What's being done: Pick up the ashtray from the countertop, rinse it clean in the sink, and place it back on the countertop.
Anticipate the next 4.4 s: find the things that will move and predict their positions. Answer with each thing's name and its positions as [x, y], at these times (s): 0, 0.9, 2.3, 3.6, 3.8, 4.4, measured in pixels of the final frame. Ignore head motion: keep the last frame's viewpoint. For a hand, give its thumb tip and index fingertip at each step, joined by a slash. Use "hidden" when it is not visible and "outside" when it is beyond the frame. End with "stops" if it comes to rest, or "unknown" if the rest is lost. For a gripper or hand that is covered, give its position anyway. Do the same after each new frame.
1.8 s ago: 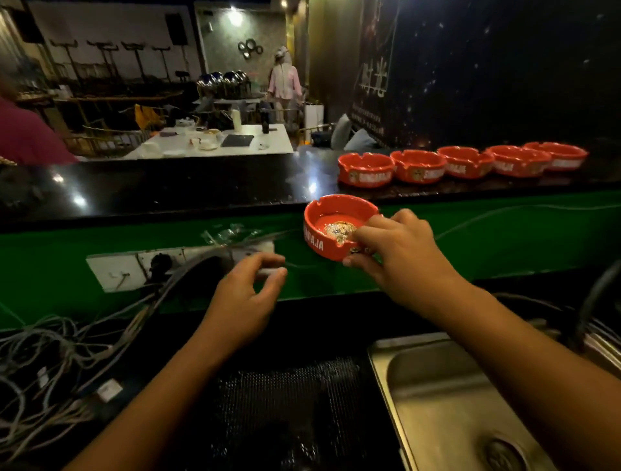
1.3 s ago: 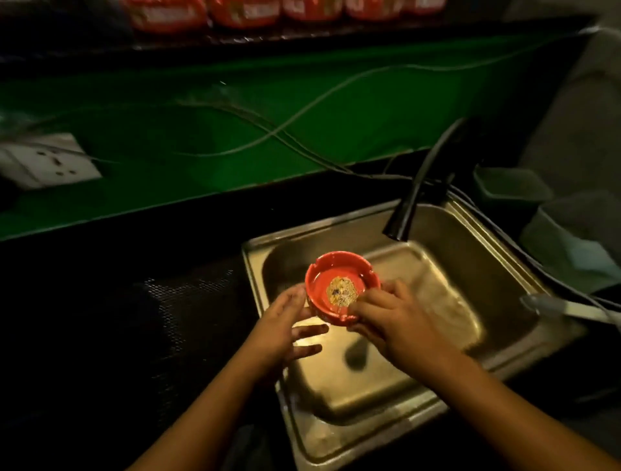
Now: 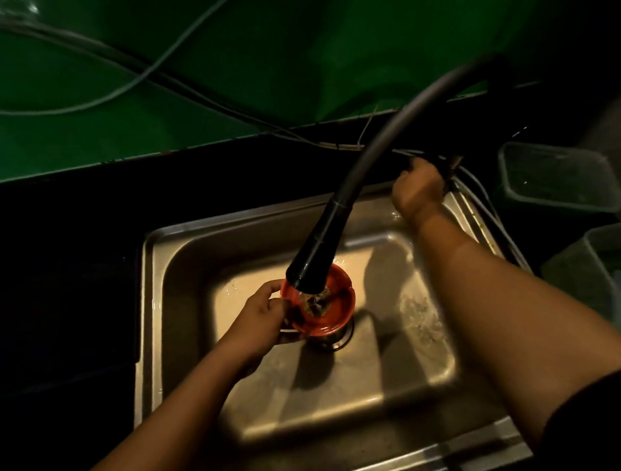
red ashtray: [319, 301] [290, 313] [310, 314] [292, 321] [302, 327] [290, 314]
left hand: [292, 297]/[298, 283] [256, 297]/[287, 306] [279, 291]/[303, 301] [269, 305]/[290, 305] [294, 297]/[304, 278] [269, 279]/[289, 297]
right hand: [406, 171]/[413, 159] [310, 319]/[290, 292] [321, 288]/[315, 297] [317, 316]/[300, 297] [303, 321]/[292, 304] [325, 294]/[302, 327]

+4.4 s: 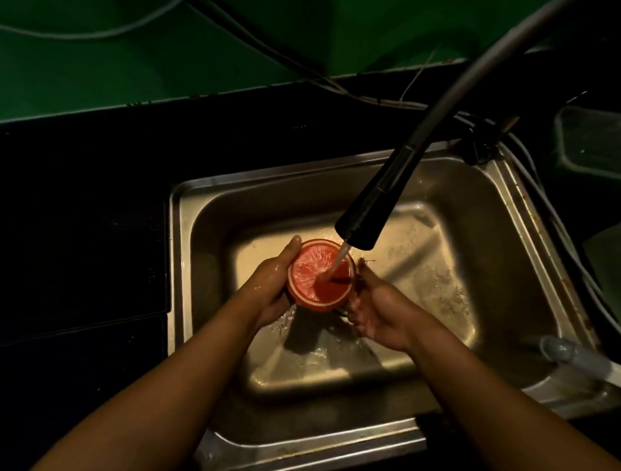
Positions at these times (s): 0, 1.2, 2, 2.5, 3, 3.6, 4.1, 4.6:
red ashtray: [321, 276] [327, 285] [334, 282] [267, 325] [45, 277] outside outside outside
left hand: [301, 240]/[320, 259] [287, 274]/[310, 291] [354, 288]/[347, 279] [250, 285]/[268, 299] [48, 300]/[53, 272] [20, 258]/[16, 226] outside outside
right hand: [359, 258]/[332, 290] [342, 281]/[332, 259] [374, 279]/[357, 292] [332, 323]/[325, 331] [144, 329]/[147, 306] [92, 284]/[104, 257] outside outside

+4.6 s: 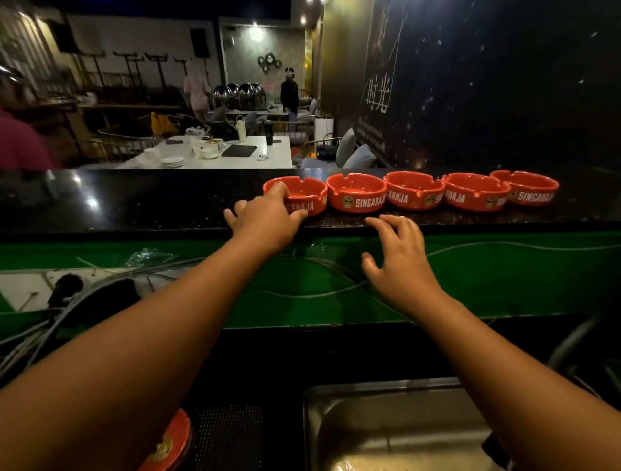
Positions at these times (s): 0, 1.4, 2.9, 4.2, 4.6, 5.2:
red ashtray: [296, 195] outside outside outside outside outside
left hand: [306, 209]/[284, 195] outside outside outside outside outside
right hand: [362, 251]/[368, 214] outside outside outside outside outside

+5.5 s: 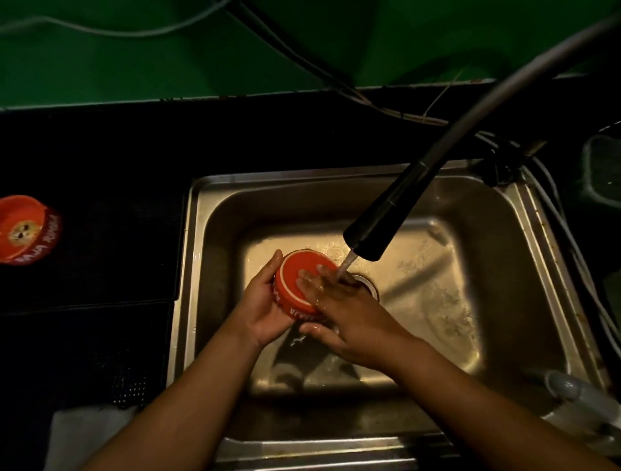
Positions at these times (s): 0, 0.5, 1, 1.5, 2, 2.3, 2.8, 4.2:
red ashtray: [305, 285] [353, 295] [343, 282] [323, 298] [332, 293] [334, 298] [363, 293] [63, 245]
left hand: [285, 254]/[320, 268] [344, 252]/[356, 268] [345, 315]/[341, 270] [312, 284]/[324, 275] [293, 275]/[299, 272] [291, 284]/[312, 295] [372, 277]/[366, 243] [91, 272]/[94, 242]
right hand: [300, 328]/[294, 268] [373, 266]/[352, 273] [368, 266]/[343, 264] [328, 322]/[322, 304] [340, 295]/[340, 286] [354, 298]/[337, 273] [343, 303]/[331, 304] [135, 300]/[148, 281]

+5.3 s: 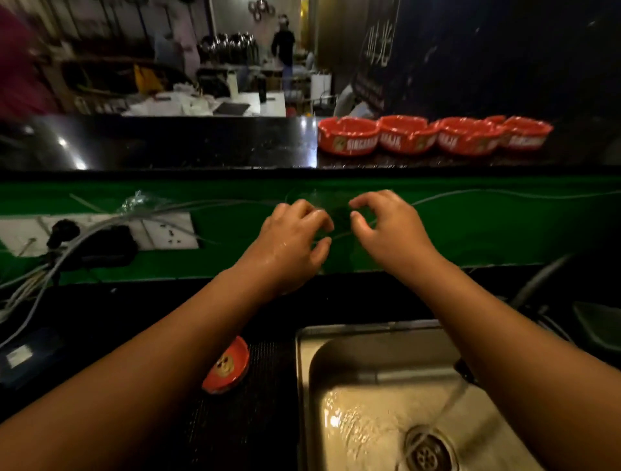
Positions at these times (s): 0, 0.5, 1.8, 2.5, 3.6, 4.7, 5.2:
red ashtray: [347, 136] [342, 137] [442, 442] [422, 443] [442, 445] [437, 429] [442, 425]
left hand: [328, 240]/[328, 227] [313, 200]/[304, 154] [390, 455]/[401, 465] [388, 442]/[397, 440] outside/[439, 459] [434, 405]/[435, 411] [417, 394]/[445, 417]
right hand: [352, 215]/[350, 206] [343, 152]/[345, 131] outside/[443, 464] outside/[426, 456] [437, 438]/[423, 431] [428, 420]/[424, 397] [438, 442]/[435, 421]

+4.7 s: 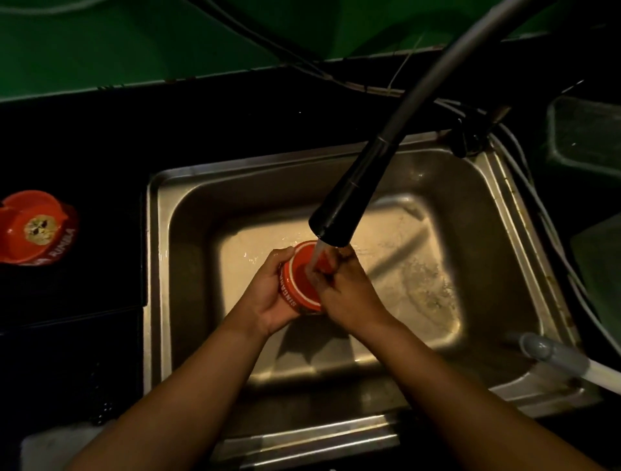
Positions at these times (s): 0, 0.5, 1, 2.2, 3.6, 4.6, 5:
red ashtray: [310, 277] [317, 272] [287, 294] [313, 273] [309, 281] [276, 299] [249, 328]
left hand: [303, 256]/[322, 254] [305, 238]/[331, 260] [273, 286]/[286, 271] [294, 245]/[307, 248] [279, 253]/[301, 257] [267, 272]/[274, 276] [247, 298]/[246, 304]
right hand: [303, 267]/[314, 240] [306, 290]/[308, 269] [296, 290]/[299, 279] [325, 250]/[322, 251] [318, 269]/[307, 255] [320, 277]/[311, 283] [328, 325]/[322, 330]

